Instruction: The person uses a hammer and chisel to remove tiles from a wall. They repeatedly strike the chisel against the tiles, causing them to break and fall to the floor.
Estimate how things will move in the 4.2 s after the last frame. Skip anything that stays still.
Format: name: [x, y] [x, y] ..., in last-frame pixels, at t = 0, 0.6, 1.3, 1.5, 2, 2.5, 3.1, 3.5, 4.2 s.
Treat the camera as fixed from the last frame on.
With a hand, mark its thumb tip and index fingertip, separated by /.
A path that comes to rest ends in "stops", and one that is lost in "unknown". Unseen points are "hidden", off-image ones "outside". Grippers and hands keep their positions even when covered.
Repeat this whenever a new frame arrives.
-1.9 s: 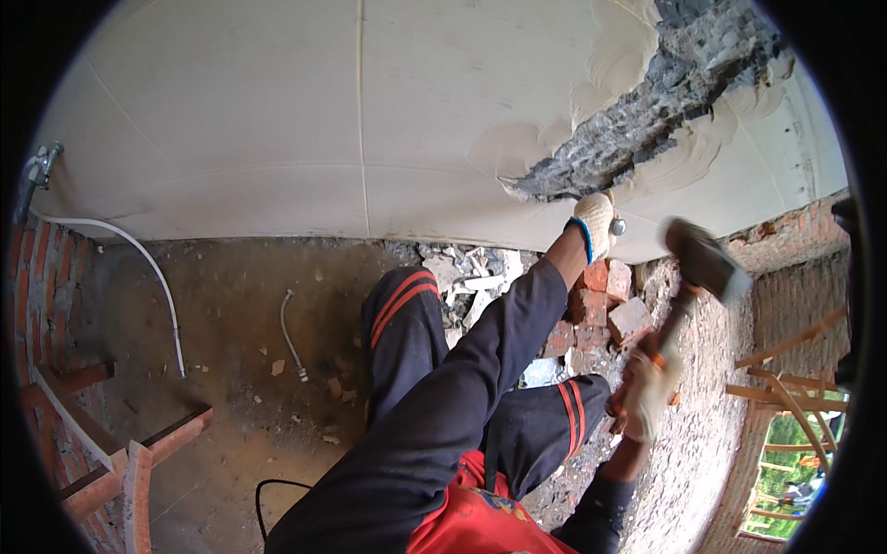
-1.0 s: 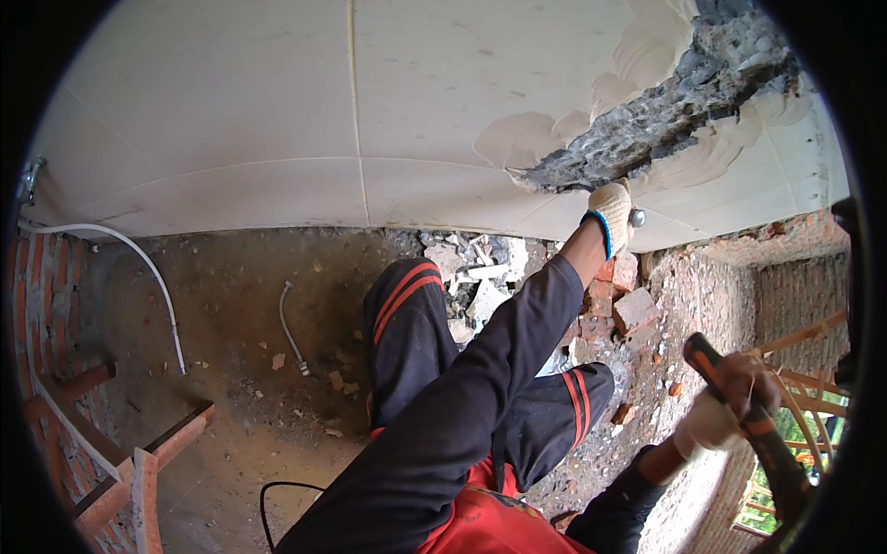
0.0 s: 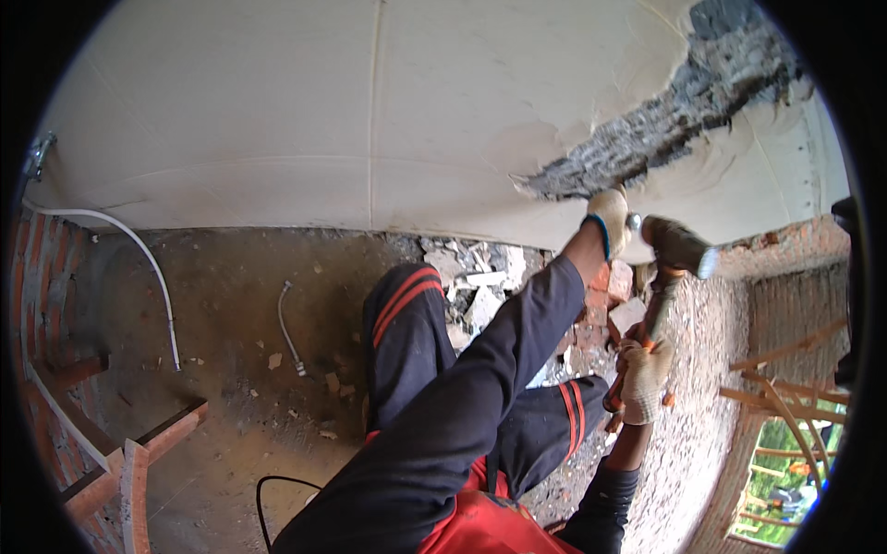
sledgehammer with orange and black handle: [663, 291] [652, 292] [652, 289] [781, 347] [659, 281] [723, 326] [807, 411] [655, 278] [557, 346]
steel chisel: [617, 215] [612, 218] [621, 212] [618, 208] [615, 199] [615, 203] [623, 206] [599, 218] [467, 329]
left hand: [621, 185]/[628, 195] [618, 185]/[625, 195] [627, 195]/[631, 202] [628, 186]/[632, 197] [622, 176]/[633, 183] [636, 182]/[639, 185] [627, 183]/[632, 189] [611, 198]/[619, 205] [476, 328]/[478, 339]
right hand: [634, 349]/[635, 343] [617, 334]/[619, 332] [622, 333]/[623, 330] [723, 377]/[730, 356] [626, 333]/[629, 331] [761, 366]/[768, 345] [793, 375]/[799, 361] [635, 333]/[635, 333] [546, 394]/[548, 392]

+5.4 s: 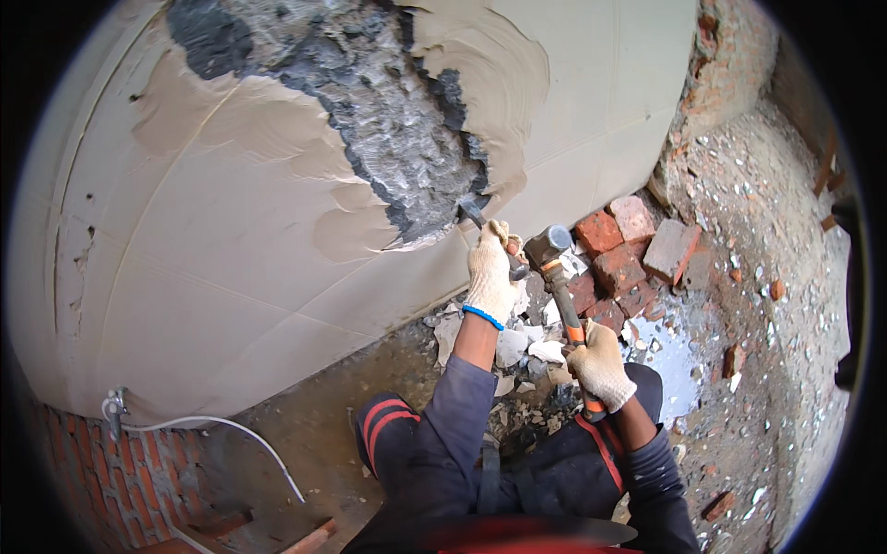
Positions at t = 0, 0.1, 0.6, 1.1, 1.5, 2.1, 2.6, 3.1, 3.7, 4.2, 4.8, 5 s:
sledgehammer with orange and black handle: [560, 291] [578, 277] [556, 302] [686, 393] [673, 285] [625, 269] [567, 254] hidden [845, 340] [603, 285] [619, 405] [606, 394]
steel chisel: [493, 240] [492, 240] [496, 218] [494, 218] [497, 219] [503, 215] [511, 203] [508, 200] [508, 201] [509, 208] [489, 216] [494, 212]
left hand: [492, 220]/[502, 234] [489, 218]/[498, 230] [504, 205]/[509, 214] [499, 199]/[500, 202] [501, 198]/[503, 203] [505, 196]/[504, 196] [508, 178]/[511, 181] [495, 175]/[501, 179] [498, 177]/[502, 183] [504, 185]/[503, 189] [483, 186]/[489, 198] [491, 188]/[492, 195]
right hand: [569, 353]/[571, 347] [574, 351]/[582, 340] [552, 350]/[552, 347] [585, 356]/[603, 344] [615, 346]/[621, 348] [609, 345]/[606, 336] [566, 320]/[567, 320] [757, 403]/[774, 365] [753, 315]/[764, 294] [598, 359]/[601, 357] [586, 446]/[592, 446] [582, 445]/[587, 442]

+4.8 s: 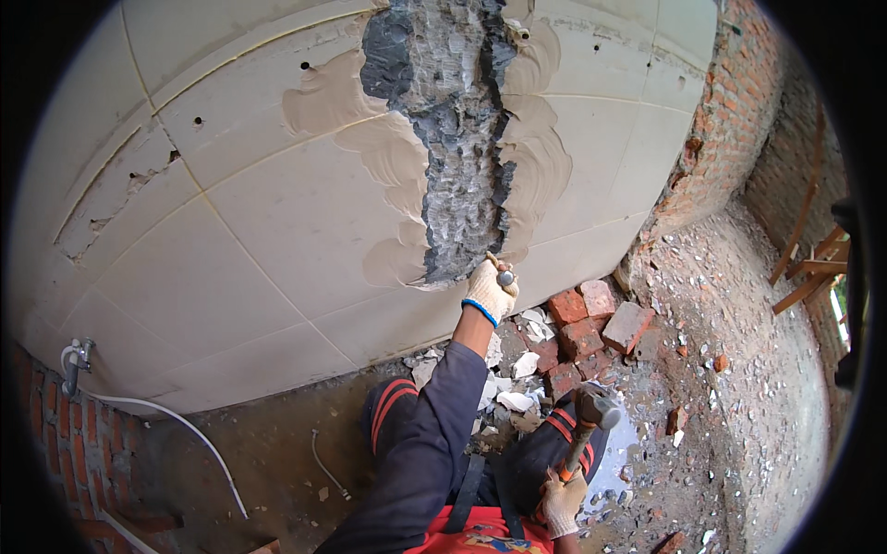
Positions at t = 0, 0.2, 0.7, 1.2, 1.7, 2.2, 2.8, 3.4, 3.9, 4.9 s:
sledgehammer with orange and black handle: [581, 438] [571, 428] [669, 340] [724, 305] [577, 301] [690, 304] [754, 298] [796, 333] [601, 288] [770, 283]
steel chisel: [493, 276] [497, 274] [506, 264] [508, 264] [511, 258] [513, 255] [510, 257] [504, 259] [509, 257] [510, 253]
left hand: [493, 251]/[497, 261] [498, 254]/[499, 259] [507, 250]/[506, 251] [507, 247]/[507, 249] [508, 243]/[512, 241] [504, 232]/[515, 231] [504, 236]/[509, 238] [502, 244]/[505, 243] [503, 236]/[514, 237] [503, 233]/[510, 234]
right hand: [552, 473]/[558, 472] [549, 470]/[554, 467] [590, 357]/[601, 347] [654, 335]/[662, 316] [572, 362]/[573, 363] [616, 311]/[618, 310] [679, 280]/[682, 259] [758, 290]/[764, 269] [593, 352]/[598, 345] [769, 254]/[764, 239]

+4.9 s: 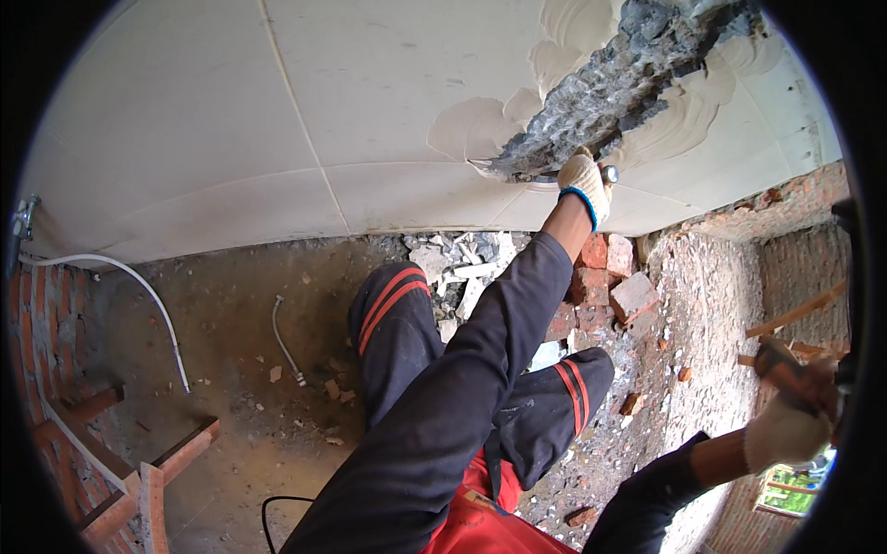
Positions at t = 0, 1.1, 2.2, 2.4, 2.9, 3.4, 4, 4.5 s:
sledgehammer with orange and black handle: [815, 393] [653, 242] [830, 375] [760, 272] [774, 303] [642, 217] [644, 213] [836, 363]
left hand: [583, 152]/[590, 157] [583, 145]/[589, 143] [577, 143]/[583, 144] [588, 143]/[591, 146] [573, 145]/[579, 148] [573, 141]/[582, 138] [573, 148]/[585, 157] [579, 149]/[588, 151]
right hand: [827, 376]/[828, 360] [630, 303]/[632, 304] [831, 361]/[842, 337] [708, 287]/[714, 278] [714, 345]/[725, 329] [628, 276]/[627, 274] [638, 274]/[640, 272] [846, 343]/[843, 333]

